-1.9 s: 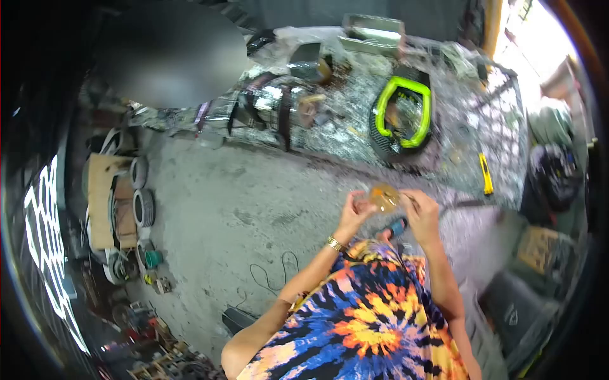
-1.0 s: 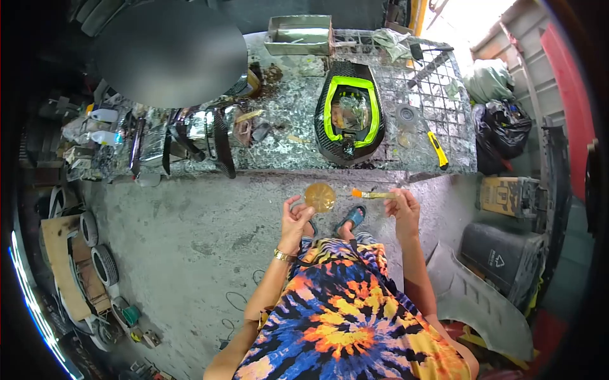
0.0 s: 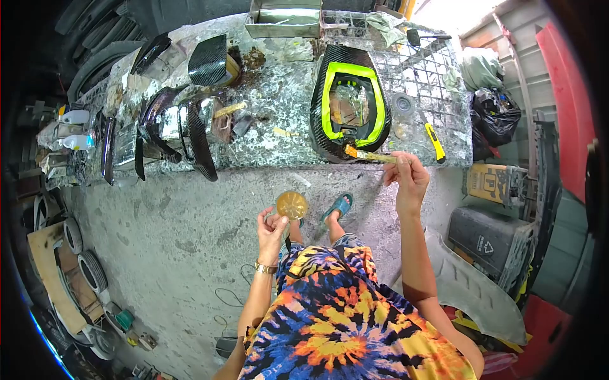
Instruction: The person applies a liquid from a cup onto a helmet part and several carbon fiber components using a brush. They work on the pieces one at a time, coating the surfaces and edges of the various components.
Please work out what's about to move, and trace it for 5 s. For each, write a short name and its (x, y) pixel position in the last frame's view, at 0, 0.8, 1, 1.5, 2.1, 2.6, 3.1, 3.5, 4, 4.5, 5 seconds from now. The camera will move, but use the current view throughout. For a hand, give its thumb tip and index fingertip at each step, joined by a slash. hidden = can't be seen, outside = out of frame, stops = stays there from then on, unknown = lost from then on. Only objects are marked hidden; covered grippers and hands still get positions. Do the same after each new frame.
clear plastic cup of amber resin: (291, 206) (293, 207) (293, 206) (297, 206) (298, 207) (297, 208) (304, 207) (299, 206) (297, 204) stops
small paintbrush with orange bristles: (375, 157) (372, 161) (375, 165) (375, 154) (373, 184) (370, 181) (378, 171) (383, 177) (382, 173) (367, 174) (384, 152)
left hand: (286, 218)/(272, 208) (289, 219)/(275, 208) (288, 217)/(276, 207) (292, 217)/(279, 206) (293, 218)/(280, 207) (290, 218)/(279, 207) (296, 218)/(285, 207) (291, 218)/(280, 207) (289, 216)/(279, 205) stops
right hand: (401, 156)/(393, 154) (389, 165)/(385, 158) (391, 169)/(387, 162) (390, 164)/(388, 156) (392, 184)/(386, 179) (376, 196)/(376, 188) (385, 185)/(384, 175) (399, 179)/(395, 175) (398, 174)/(395, 169) (377, 183)/(376, 175) (396, 160)/(397, 153)

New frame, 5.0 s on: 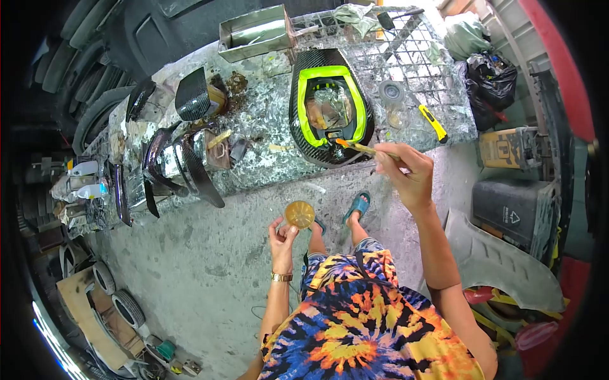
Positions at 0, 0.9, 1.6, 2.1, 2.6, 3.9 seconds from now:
clear plastic cup of amber resin: (299, 215) (298, 215) (292, 215) (312, 225) (354, 220) (328, 226)
small paintbrush with orange bristles: (365, 149) (357, 146) (374, 108) (437, 163) (426, 170) (369, 171)
left hand: (293, 227)/(282, 218) (291, 227)/(281, 219) (287, 227)/(278, 219) (307, 236)/(296, 228) (349, 228)/(337, 219) (323, 235)/(312, 226)
right hand: (381, 155)/(379, 148) (370, 158)/(369, 149) (400, 119)/(398, 109) (450, 168)/(448, 164) (432, 179)/(431, 175) (376, 176)/(375, 169)

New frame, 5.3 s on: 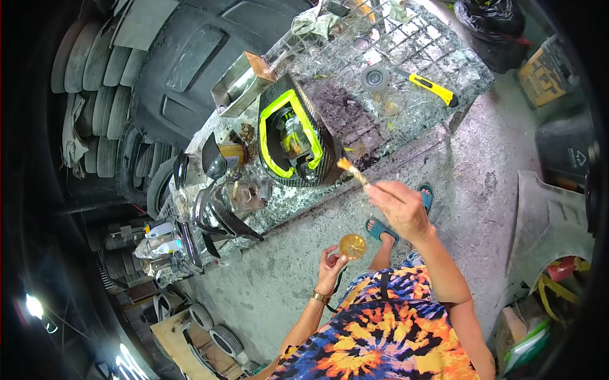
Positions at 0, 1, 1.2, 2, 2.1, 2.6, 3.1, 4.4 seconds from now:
clear plastic cup of amber resin: (352, 247) (348, 246) (346, 238) (336, 232) (335, 236) (328, 242) (330, 243) (336, 239)
small paintbrush with orange bristles: (361, 178) (357, 175) (372, 213) (368, 178) (365, 180) (348, 193) (369, 175) (341, 162)
left hand: (345, 256)/(338, 246) (341, 256)/(333, 248) (340, 248)/(329, 238) (331, 243)/(320, 233) (328, 247)/(318, 237) (322, 252)/(313, 242) (323, 252)/(314, 243) (329, 250)/(321, 241)
right hand: (371, 204)/(368, 191) (376, 179)/(369, 174) (388, 214)/(384, 209) (385, 178)/(378, 175) (385, 184)/(378, 179) (369, 197)/(362, 192) (383, 175)/(378, 171) (352, 157)/(350, 153)

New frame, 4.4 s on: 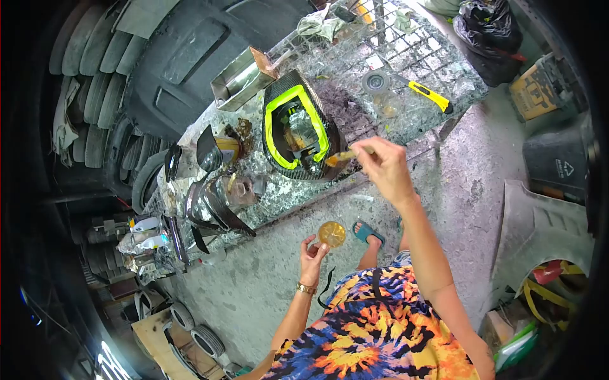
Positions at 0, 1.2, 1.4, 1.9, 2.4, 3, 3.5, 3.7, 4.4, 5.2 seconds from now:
clear plastic cup of amber resin: (331, 235) (345, 224) (349, 219) (345, 218) (320, 233) (308, 241) (305, 242) (299, 232) (296, 231) (295, 242)
small paintbrush with orange bristles: (348, 155) (377, 185) (370, 208) (353, 161) (348, 197) (320, 201) (339, 202) (308, 234) (304, 195) (287, 196)
left hand: (325, 245)/(315, 237) (340, 234)/(327, 227) (344, 229)/(329, 221) (340, 229)/(327, 222) (313, 242)/(306, 230) (301, 249)/(297, 237) (298, 250)/(294, 237) (292, 240)/(286, 227) (289, 240)/(282, 228) (288, 251)/(285, 236)
right hand: (359, 150)/(357, 147) (395, 180)/(389, 180) (376, 208)/(374, 205) (369, 162)/(361, 161) (366, 210)/(362, 201) (323, 219)/(326, 209) (345, 222)/(348, 213) (317, 242)/(316, 237) (316, 203)/(316, 194) (298, 217)/(285, 206)

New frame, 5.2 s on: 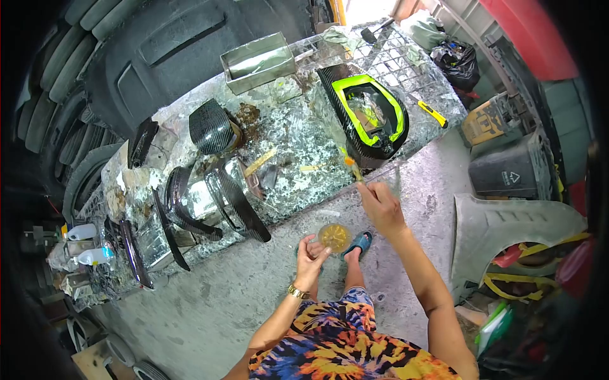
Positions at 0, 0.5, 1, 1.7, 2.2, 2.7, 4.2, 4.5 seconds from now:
clear plastic cup of amber resin: (333, 237) (336, 237) (348, 234) (358, 227) stops
small paintbrush with orange bristles: (358, 174) (375, 177) (389, 172) (404, 160) (410, 170) (421, 145) (426, 145) (417, 148)
left hand: (328, 248)/(315, 235) (330, 247)/(317, 233) (343, 244)/(328, 231) (354, 239)/(338, 227) (356, 239)/(340, 228) stops
right hand: (366, 197)/(360, 183) (385, 203)/(382, 189) (403, 183)/(402, 173) (416, 165)/(413, 160) (423, 170)/(419, 166) (433, 147)/(427, 145) (438, 150)/(436, 145) (427, 160)/(426, 152)

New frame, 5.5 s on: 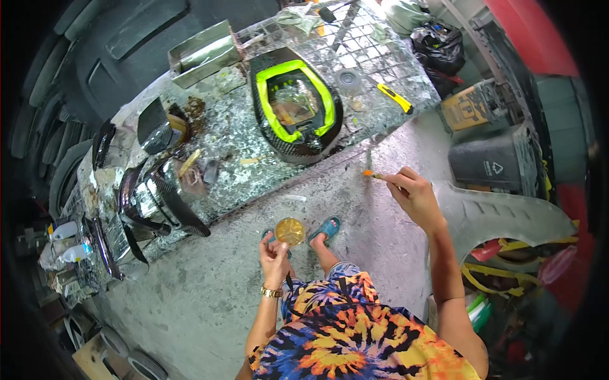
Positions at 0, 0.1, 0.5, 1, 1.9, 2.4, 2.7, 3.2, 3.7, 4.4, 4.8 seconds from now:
small paintbrush with orange bristles: (381, 177) (385, 166) (367, 160) (362, 184) (344, 149) (371, 136) (363, 152) (364, 190) (349, 152) (348, 126) (359, 171)
right hand: (391, 186)/(388, 180) (395, 177)/(391, 169) (372, 175)/(371, 166) (375, 203)/(374, 193) (359, 168)/(359, 155) (378, 154)/(378, 144) (368, 168)/(366, 159) (373, 196)/(371, 189) (365, 153)/(361, 148) (366, 128)/(361, 124) (373, 176)/(369, 170)

